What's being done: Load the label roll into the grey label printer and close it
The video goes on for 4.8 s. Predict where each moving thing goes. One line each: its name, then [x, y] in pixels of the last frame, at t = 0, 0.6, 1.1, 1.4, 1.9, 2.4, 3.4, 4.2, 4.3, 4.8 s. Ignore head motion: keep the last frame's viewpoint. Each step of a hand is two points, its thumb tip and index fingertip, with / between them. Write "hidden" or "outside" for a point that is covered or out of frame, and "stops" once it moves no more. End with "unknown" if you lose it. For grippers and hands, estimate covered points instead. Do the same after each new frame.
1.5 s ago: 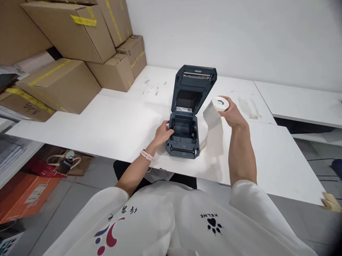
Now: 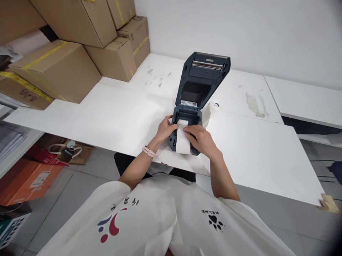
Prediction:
grey label printer with hinged lid: [191, 105] [191, 105] [191, 105] [191, 105] [191, 105] [192, 123] [189, 126] [193, 120] [193, 113] [193, 103]
left hand: [177, 126]/[174, 116] [179, 125]/[175, 115] [182, 124]/[176, 115] [183, 125]/[175, 115] [184, 147]/[170, 128] [165, 131]/[161, 120] [185, 157]/[181, 168] [166, 130]/[167, 131] [173, 126]/[170, 120] [177, 125]/[172, 107]
right hand: [187, 133]/[181, 129] [186, 143]/[178, 139] [183, 150]/[180, 141] [185, 151]/[182, 141] [223, 108]/[232, 86] [225, 119]/[205, 118] [200, 139]/[191, 134] [224, 122]/[229, 96] [235, 93]/[239, 69] [189, 118]/[184, 117]

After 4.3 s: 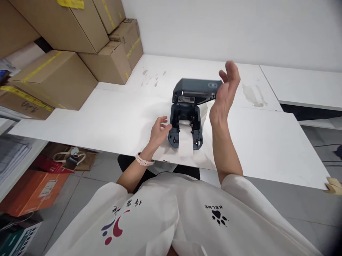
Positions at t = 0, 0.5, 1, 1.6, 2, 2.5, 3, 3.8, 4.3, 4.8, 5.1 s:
grey label printer with hinged lid: [189, 109] [189, 100] [189, 100] [189, 100] [189, 100] [189, 100] [189, 100] [189, 100] [189, 100] [186, 123] [186, 123]
large white label roll: [211, 100] [211, 100] [211, 100] [211, 102] [199, 109] [182, 118] [185, 118] [185, 118] [185, 118] hidden hidden
small white label roll: [184, 123] [184, 121] [218, 127] [217, 121] stops
left hand: [171, 124]/[168, 118] [176, 122]/[169, 106] [175, 122]/[169, 107] [173, 122]/[169, 107] [173, 122]/[170, 107] [172, 123]/[170, 108] [174, 119]/[171, 108] [180, 129]/[170, 117] [181, 129]/[172, 117] [168, 124]/[161, 116] [180, 130]/[168, 117]
right hand: [226, 84]/[229, 61] [186, 114]/[181, 114] [218, 132]/[212, 124] [211, 110]/[215, 97] unknown

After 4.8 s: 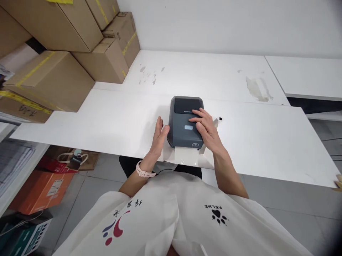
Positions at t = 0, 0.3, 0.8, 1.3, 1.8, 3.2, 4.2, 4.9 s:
grey label printer with hinged lid: [186, 122] [186, 122] [186, 122] [186, 122] [187, 122] [187, 98] stops
large white label roll: hidden hidden hidden hidden hidden [216, 98] [209, 98] [209, 98]
small white label roll: [219, 120] [219, 120] [219, 120] [219, 120] [219, 120] hidden [215, 113] [184, 122]
left hand: [167, 124]/[160, 116] [179, 130]/[167, 117] [173, 149]/[171, 153] [171, 143]/[167, 154] [167, 138]/[168, 123] [171, 122]/[171, 114] [172, 123]/[171, 114] [177, 121]/[173, 111]
right hand: [200, 123]/[190, 122] [194, 130]/[190, 119] [196, 132]/[193, 129] [189, 135]/[187, 133] [203, 143]/[207, 125] [212, 111]/[207, 87] [209, 119]/[204, 109] [187, 135]/[183, 133]

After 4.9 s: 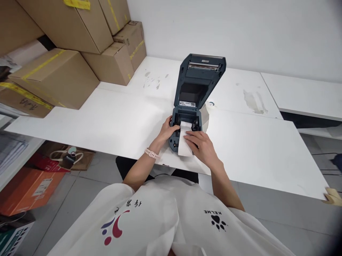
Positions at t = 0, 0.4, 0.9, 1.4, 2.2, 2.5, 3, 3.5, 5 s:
grey label printer with hinged lid: [190, 105] [190, 105] [190, 105] [190, 105] [188, 127] [188, 127] [191, 104] stops
small white label roll: [186, 127] [185, 126] [185, 126] [186, 126] hidden hidden hidden hidden [232, 122]
left hand: [179, 126]/[176, 116] [181, 126]/[176, 116] [183, 125]/[175, 114] [184, 130]/[175, 118] [183, 132]/[170, 119] [185, 134]/[176, 121] [188, 156]/[183, 167] [159, 139]/[163, 153] [173, 126]/[170, 111]
right hand: [188, 140]/[184, 137] [180, 162]/[180, 142] [188, 149]/[184, 146] [207, 138]/[204, 124] [199, 138]/[192, 128] [200, 138]/[192, 129] [196, 140]/[189, 135] [189, 150]/[193, 133] [226, 126]/[223, 120]

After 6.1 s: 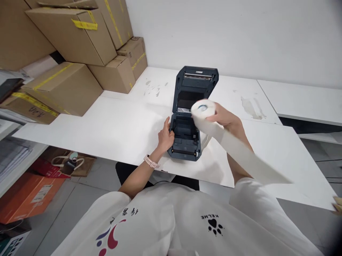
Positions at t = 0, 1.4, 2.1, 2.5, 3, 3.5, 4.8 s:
grey label printer with hinged lid: [188, 112] [188, 112] [187, 132] [186, 133] [185, 134] [185, 134] [189, 113]
left hand: [172, 132]/[169, 117] [181, 145]/[169, 130] [167, 141]/[162, 131] [181, 144]/[166, 132] [177, 159]/[168, 147] [177, 163]/[168, 172] [174, 132]/[170, 123]

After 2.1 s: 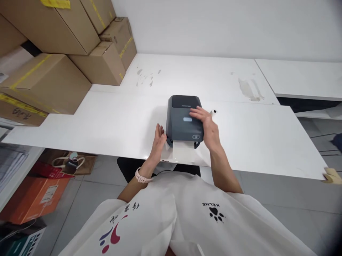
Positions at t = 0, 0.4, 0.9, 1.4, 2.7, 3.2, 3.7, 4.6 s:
grey label printer with hinged lid: [185, 119] [184, 122] [183, 122] [183, 122] [186, 100] stops
large white label roll: [182, 117] [182, 117] [182, 117] [182, 117] [182, 117] [181, 116] [217, 90] [206, 95]
left hand: [166, 131]/[159, 121] [180, 132]/[164, 122] [177, 148]/[167, 138] [177, 152]/[170, 162] [171, 121]/[167, 113] [169, 122]/[168, 115] stops
right hand: [208, 118]/[191, 113] [197, 132]/[191, 120] [198, 132]/[190, 122] [193, 136]/[185, 131] [213, 62]/[214, 44] [178, 122]/[175, 109] [211, 102]/[210, 77] [212, 118]/[209, 111]

